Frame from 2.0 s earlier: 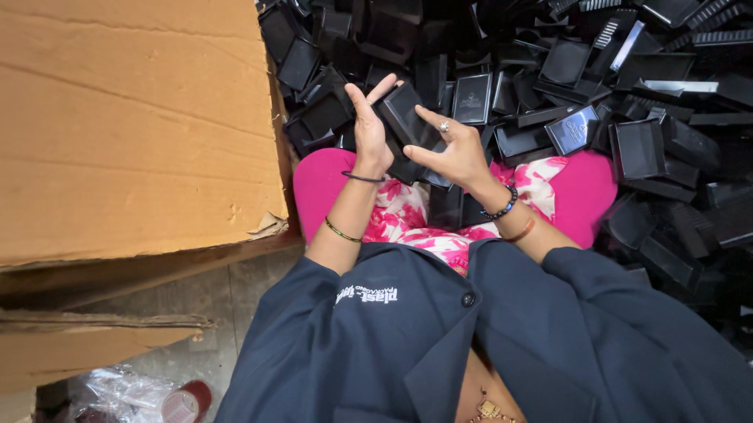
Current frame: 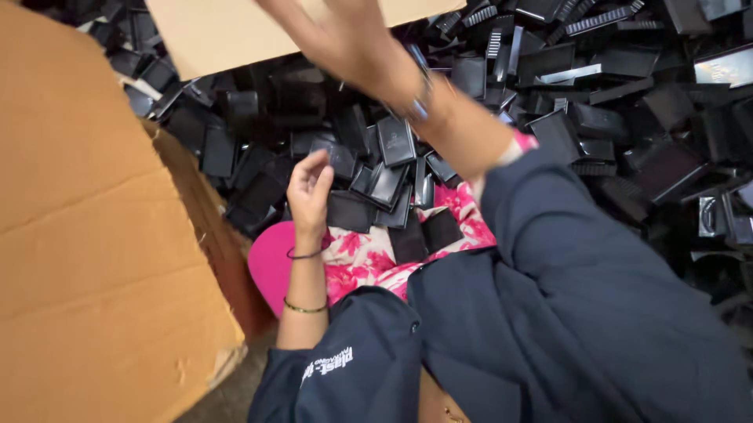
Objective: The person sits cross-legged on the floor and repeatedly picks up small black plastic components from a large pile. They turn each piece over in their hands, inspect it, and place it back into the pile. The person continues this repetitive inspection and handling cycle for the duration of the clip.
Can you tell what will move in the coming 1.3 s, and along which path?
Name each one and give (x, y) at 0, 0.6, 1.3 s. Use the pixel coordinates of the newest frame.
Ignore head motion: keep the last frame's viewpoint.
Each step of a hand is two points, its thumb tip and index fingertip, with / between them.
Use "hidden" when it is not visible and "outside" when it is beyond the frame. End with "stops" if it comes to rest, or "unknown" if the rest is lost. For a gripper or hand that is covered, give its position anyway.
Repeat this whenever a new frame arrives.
black plastic tray: hidden (526, 15) (350, 150)
left hand: (327, 169)/(319, 152) (308, 173)/(305, 161) (305, 149)/(313, 142)

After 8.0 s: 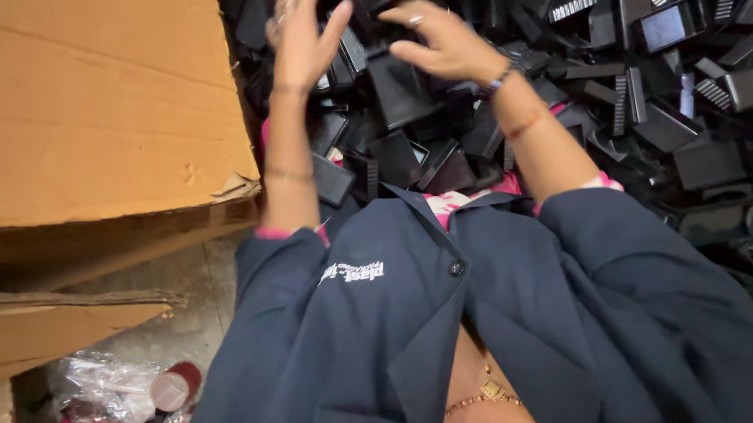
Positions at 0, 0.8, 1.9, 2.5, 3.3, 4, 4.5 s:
black plastic case: hidden (405, 137) (372, 153) (391, 105) (374, 126) hidden hidden
left hand: (353, 5)/outside (389, 145)/(371, 86) (336, 133)/(352, 99) (385, 103)/(387, 90) (314, 93)/(354, 83) (288, 113)/(312, 92) (397, 130)/(354, 105)
right hand: (393, 50)/(382, 16) (441, 126)/(443, 96) (395, 150)/(391, 135) (406, 118)/(419, 94) (380, 161)/(383, 125) unknown

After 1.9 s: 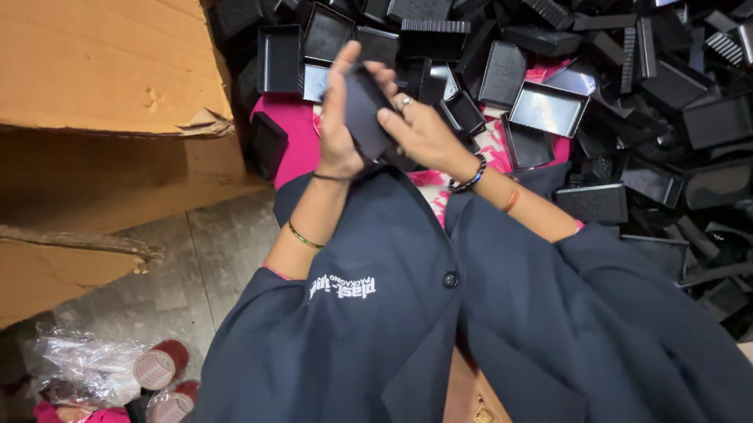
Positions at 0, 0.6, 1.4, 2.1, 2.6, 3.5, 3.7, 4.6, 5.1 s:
black plastic case: (366, 112) (387, 62) (368, 85) hidden hidden hidden hidden hidden hidden
left hand: (328, 84)/(345, 49) (380, 57)/(382, 46) (304, 48)/(347, 40) (275, 63)/(301, 43) (392, 92)/(347, 65) (354, 53)/(348, 32) (351, 50)/(355, 24) (343, 36)/(367, 43) (350, 54)/(331, 43)
right hand: (391, 107)/(386, 93) (403, 74)/(417, 46) (375, 121)/(378, 81) unknown

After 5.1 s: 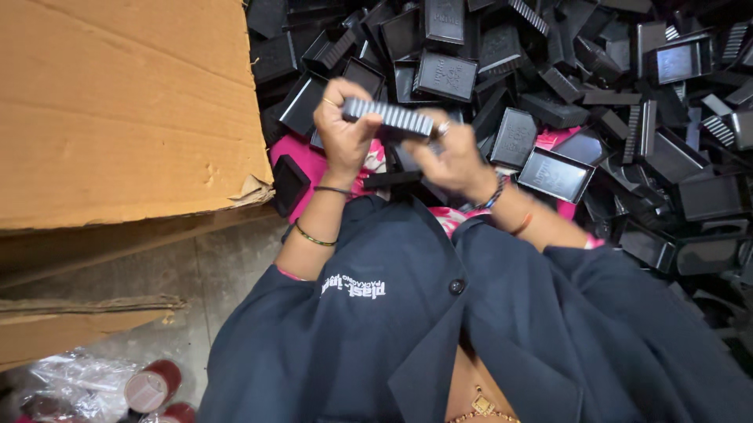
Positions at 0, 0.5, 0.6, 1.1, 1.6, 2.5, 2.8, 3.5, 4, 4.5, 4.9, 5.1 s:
ribbed black plastic case: (446, 76) (446, 76) (439, 75) (471, 76) (506, 81) (388, 114) (376, 110) hidden hidden hidden hidden hidden
ribbed black plastic case: hidden hidden hidden hidden hidden hidden hidden hidden (425, 86) (463, 116) (436, 96) (402, 100)
left hand: (378, 111)/(358, 94) (388, 117)/(380, 108) (423, 146)/(416, 126) (408, 127)/(391, 124) (419, 123)/(383, 79) (338, 78)/(376, 75) (308, 74)/(345, 88) (351, 94)/(340, 84) (354, 160)/(351, 137) (390, 114)/(378, 84) (378, 81)/(366, 84) (361, 81)/(368, 74)
right hand: (404, 127)/(403, 101) (445, 71)/(451, 39) (442, 94)/(446, 63) (465, 107)/(484, 80) (479, 104)/(506, 73) (384, 143)/(393, 105) (393, 146)/(401, 114) (410, 53)/(422, 30) (436, 106)/(438, 87) (452, 143)/(462, 103) (431, 126)/(451, 86) (388, 129)/(408, 87)

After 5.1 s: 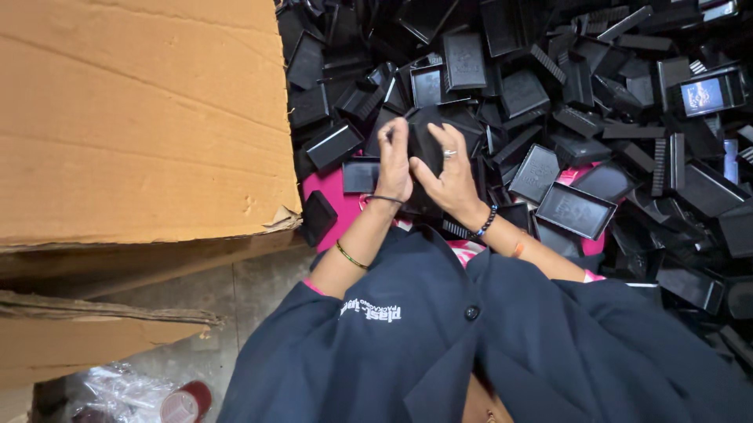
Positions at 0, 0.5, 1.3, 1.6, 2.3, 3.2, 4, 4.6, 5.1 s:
ribbed black plastic case: (426, 139) (414, 140) (404, 148) (412, 143) hidden hidden hidden hidden hidden
ribbed black plastic case: hidden hidden hidden hidden hidden (551, 166) (527, 169) (477, 143) (426, 131)
left hand: (389, 122)/(396, 116) (372, 114)/(404, 98) (363, 113)/(393, 117) (360, 111)/(389, 126) (318, 218)/(308, 223) (416, 155)/(415, 149) (463, 176)/(441, 149) (438, 112)/(436, 115) (376, 106)/(415, 93)
right hand: (413, 165)/(431, 127) (411, 156)/(420, 119) (409, 185)/(415, 134) (428, 170)/(437, 149) (378, 128)/(368, 110) (563, 146)/(570, 137) (516, 188)/(537, 158) (466, 173)/(490, 141) (429, 158)/(437, 126)

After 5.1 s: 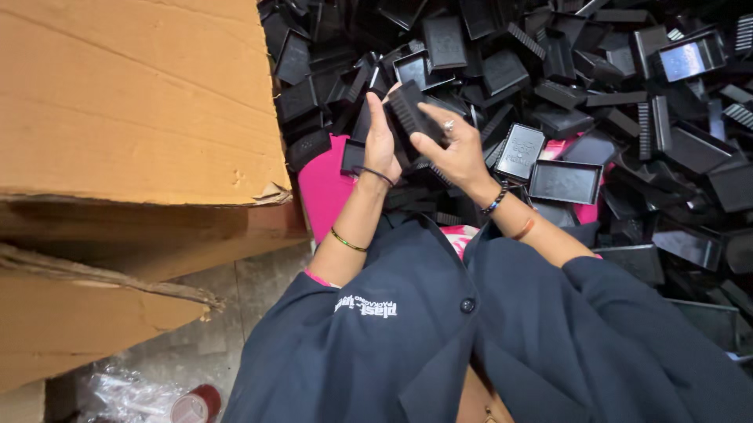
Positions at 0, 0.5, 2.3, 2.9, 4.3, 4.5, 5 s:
ribbed black plastic case: hidden hidden hidden (430, 87) (402, 116) (402, 128) (397, 154)
left hand: (362, 94)/(399, 81) (369, 97)/(406, 93) (367, 96)/(362, 91) (407, 76)/(384, 68) (359, 97)/(392, 83) (359, 97)/(393, 88) (353, 125)/(374, 134)
right hand: (417, 140)/(423, 108) (415, 154)/(421, 121) (412, 67)/(392, 14) (443, 100)/(446, 70) (409, 139)/(413, 105) (403, 155)/(407, 117) (408, 166)/(410, 139)

